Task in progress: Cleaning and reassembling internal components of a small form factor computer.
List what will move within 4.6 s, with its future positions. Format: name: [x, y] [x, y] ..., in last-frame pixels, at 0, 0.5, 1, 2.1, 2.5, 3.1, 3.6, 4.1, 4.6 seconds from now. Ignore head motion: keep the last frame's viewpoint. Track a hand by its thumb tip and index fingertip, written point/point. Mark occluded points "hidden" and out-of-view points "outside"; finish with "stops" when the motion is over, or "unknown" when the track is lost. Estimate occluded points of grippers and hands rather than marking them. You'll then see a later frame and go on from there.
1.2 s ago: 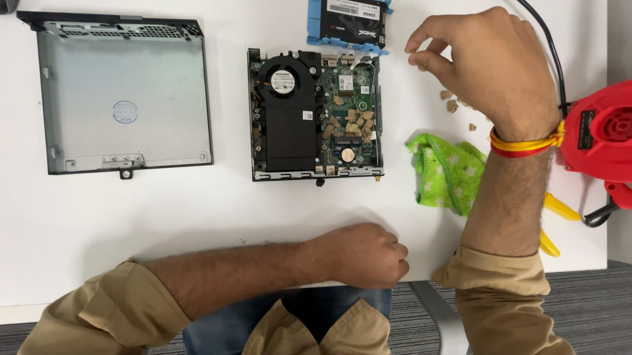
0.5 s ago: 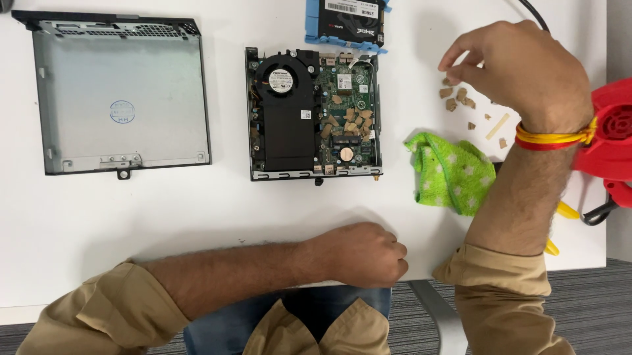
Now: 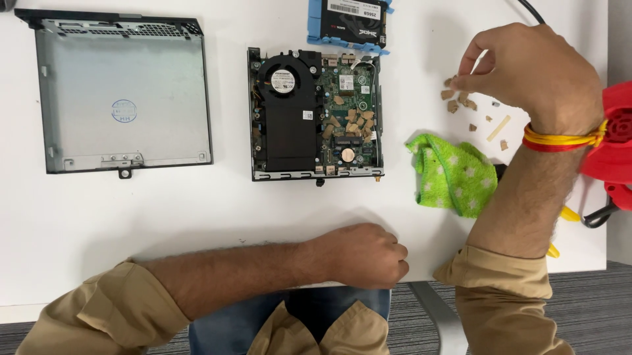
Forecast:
thin pale wooden stick: hidden hidden hidden hidden [370, 95] [385, 86] [419, 75] [428, 74] [448, 68]
right hand: [456, 91]/[475, 74] [471, 79]/[485, 64] [492, 71]/[497, 51] [359, 116]/[362, 113] [385, 105]/[388, 96] [397, 98]/[401, 88] [431, 85]/[433, 79] [443, 84]/[444, 79] [458, 85]/[464, 72]

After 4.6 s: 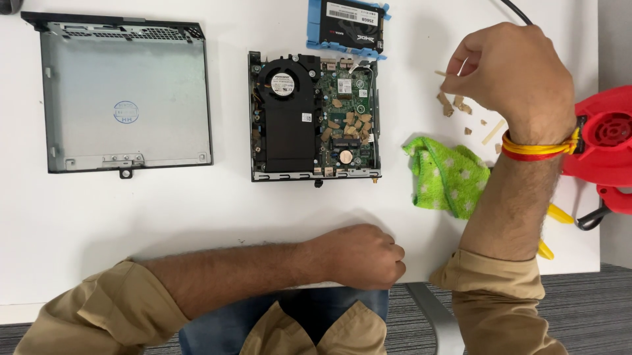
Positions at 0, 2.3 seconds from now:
right hand: [453, 90]/[458, 78] [510, 170]/[528, 129]

